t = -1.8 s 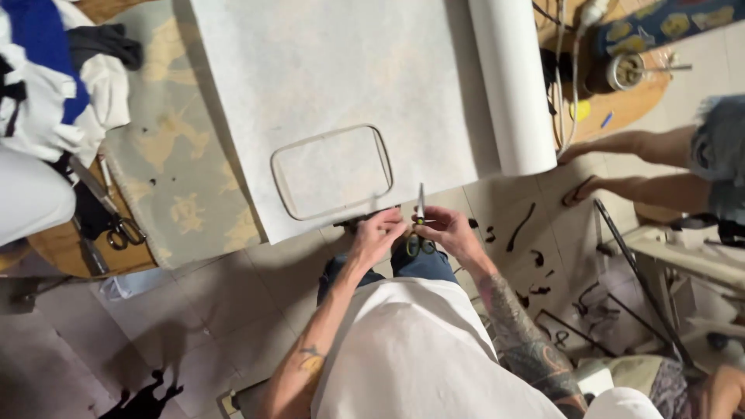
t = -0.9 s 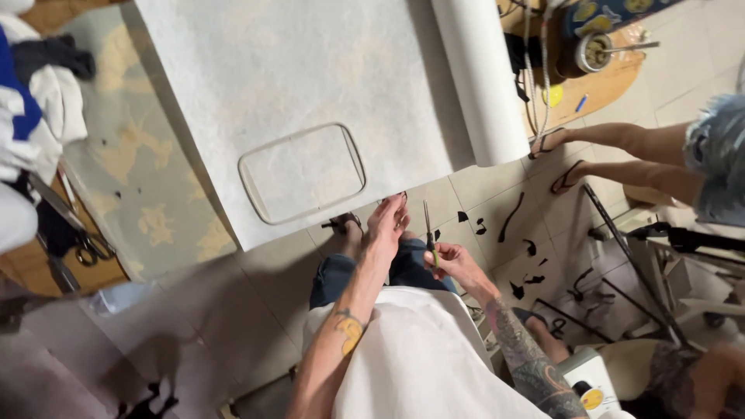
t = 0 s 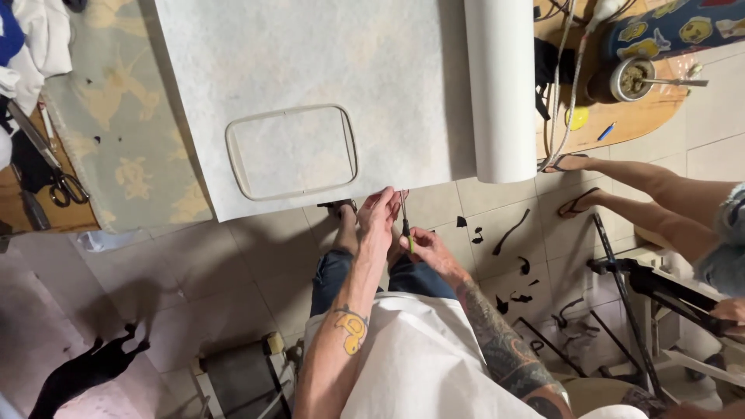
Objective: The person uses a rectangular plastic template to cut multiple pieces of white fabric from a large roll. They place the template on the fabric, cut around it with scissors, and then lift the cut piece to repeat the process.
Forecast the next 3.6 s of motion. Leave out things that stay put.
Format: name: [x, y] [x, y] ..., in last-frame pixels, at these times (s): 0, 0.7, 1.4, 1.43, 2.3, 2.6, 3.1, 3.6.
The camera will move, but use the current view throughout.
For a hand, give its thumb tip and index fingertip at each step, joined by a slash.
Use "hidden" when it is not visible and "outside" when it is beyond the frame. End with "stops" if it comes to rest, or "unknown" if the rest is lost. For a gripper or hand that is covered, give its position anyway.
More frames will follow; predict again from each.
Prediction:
green-handled scissors: [406, 227] [402, 209] [402, 215] [401, 212] [401, 206] [401, 186] [398, 150] [390, 84]
cut piece of white fabric: [285, 102] [282, 102] [281, 107] [279, 102] [280, 100] [280, 96] [283, 81] [273, 33]
right hand: [397, 243]/[405, 248] [396, 229]/[403, 234] [394, 228]/[402, 236] [394, 227]/[402, 236] [395, 224]/[402, 234] [395, 204]/[402, 216] [390, 167]/[398, 178] [382, 100]/[391, 114]

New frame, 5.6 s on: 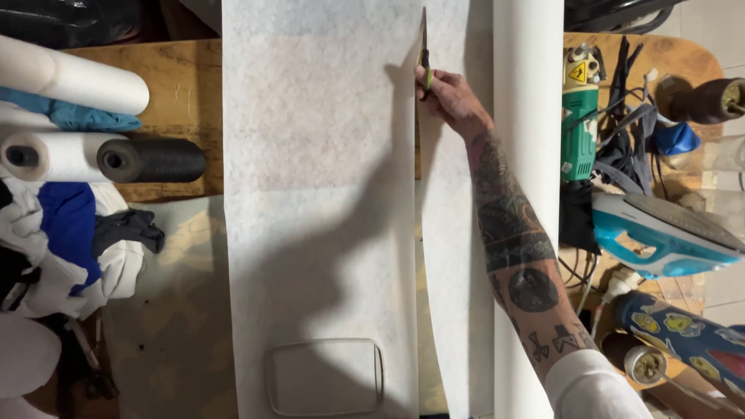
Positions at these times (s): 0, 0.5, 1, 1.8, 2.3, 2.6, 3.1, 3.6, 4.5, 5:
green-handled scissors: [425, 56] [424, 2] [465, 274] [448, 346] [461, 367] stops
rectangular plastic template frame: [324, 377] [324, 377] [324, 377] [324, 377] [345, 348] [345, 377] [307, 355] stops
cut piece of white fabric: hidden hidden [329, 198] [348, 164] [296, 221] [190, 376] outside outside [39, 235] outside
right hand: [416, 72]/[420, 89] outside/[414, 9] [458, 307]/[463, 295] [416, 363]/[432, 357] [394, 350]/[395, 347] [339, 379]/[354, 353] outside outside outside outside

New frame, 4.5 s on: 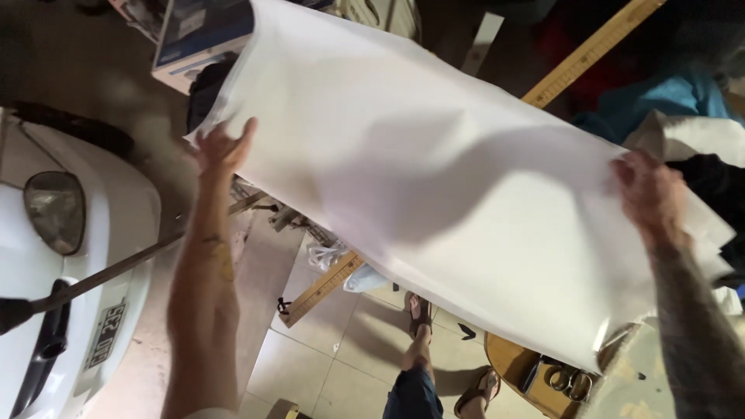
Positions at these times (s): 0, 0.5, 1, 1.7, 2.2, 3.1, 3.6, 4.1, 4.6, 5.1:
rectangular plastic template frame: outside outside outside outside [641, 403] [623, 403] stops
cut piece of white fabric: [442, 180] [386, 162] [426, 203] stops
left hand: [253, 123]/[229, 130] [256, 159]/[219, 134] outside/[561, 415] outside outside outside outside outside [698, 403]/[661, 381] [606, 358]/[590, 347]
right hand: [615, 162]/[621, 164] [555, 173]/[578, 143] outside outside outside outside outside outside outside outside

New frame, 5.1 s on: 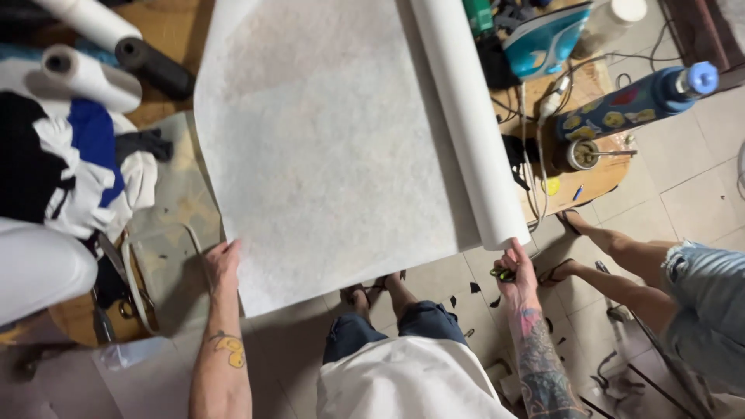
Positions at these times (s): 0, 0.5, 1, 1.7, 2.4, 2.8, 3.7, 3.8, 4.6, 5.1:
green-handled scissors: [504, 272] [514, 268] [515, 267] [492, 312] [394, 246] [392, 248] [382, 250] [381, 250] [381, 248] [399, 268]
rectangular plastic template frame: [170, 280] [170, 280] [178, 279] [284, 236] [328, 240] [326, 243] [318, 245] stops
large roll of white fabric: [470, 119] [466, 126] [451, 121] [397, 199] stops
cut piece of white fabric: [309, 145] [305, 157] [296, 193] stops
left hand: [240, 240]/[233, 242] [240, 246]/[229, 247] [222, 293]/[214, 292] [287, 285]/[296, 296] [289, 282]/[278, 267] [287, 287]/[276, 270] [287, 289]/[273, 269] [287, 290]/[273, 269] [287, 290]/[273, 270] [333, 293]/[320, 276]
right hand: [512, 238]/[513, 247] [526, 230]/[525, 246] [517, 231]/[519, 241] [484, 278]/[485, 281] [379, 255]/[386, 249] [376, 258]/[382, 252] [368, 259]/[377, 254] [368, 259]/[377, 253] [368, 257]/[379, 252] [385, 287]/[392, 274]

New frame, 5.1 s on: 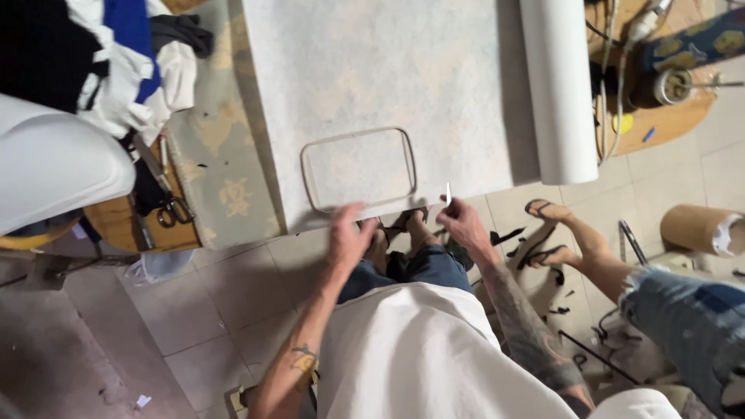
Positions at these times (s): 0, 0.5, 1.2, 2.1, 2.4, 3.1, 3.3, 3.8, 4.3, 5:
green-handled scissors: [448, 200] [452, 240] [468, 244] [463, 229] [463, 220] [464, 216] [463, 215] [463, 211] [462, 192] [460, 122]
cut piece of white fabric: [347, 107] [347, 107] [351, 128] [349, 130] [350, 134] [351, 126] [352, 122] [351, 125] [353, 119] [352, 91]
left hand: [376, 221]/[363, 203] [427, 227]/[452, 220] [448, 201]/[443, 206] [450, 201]/[441, 205] [449, 200]/[441, 204] [454, 199]/[444, 205] [453, 200]/[444, 206] [455, 202]/[446, 206] [449, 201]/[446, 204] [452, 203]/[449, 210]
right hand: [431, 219]/[437, 207] [462, 255]/[454, 253] [462, 259]/[464, 261] [459, 243]/[463, 248] [459, 235]/[463, 240] [459, 232]/[464, 239] [460, 233]/[465, 241] [459, 229]/[465, 238] [457, 207]/[464, 218] [453, 133]/[459, 147]

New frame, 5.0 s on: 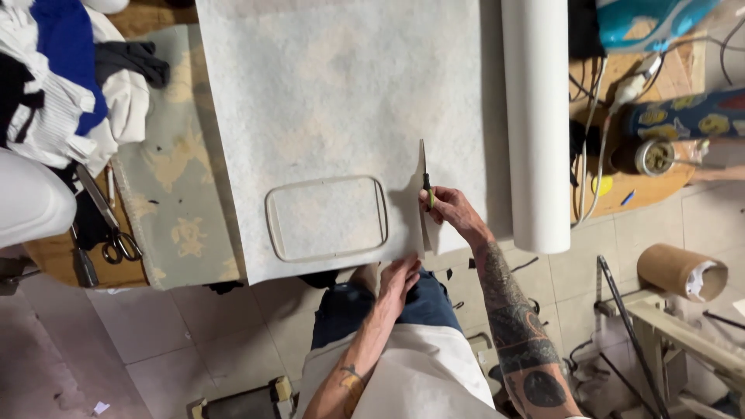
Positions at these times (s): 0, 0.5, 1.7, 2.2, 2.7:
green-handled scissors: [426, 180] [423, 89] outside [448, 10] [476, 164]
cut piece of white fabric: [317, 134] [315, 108] hidden hidden [315, 65]
right hand: [418, 192]/[423, 206] [415, 101]/[417, 120] outside outside [467, 179]/[476, 173]

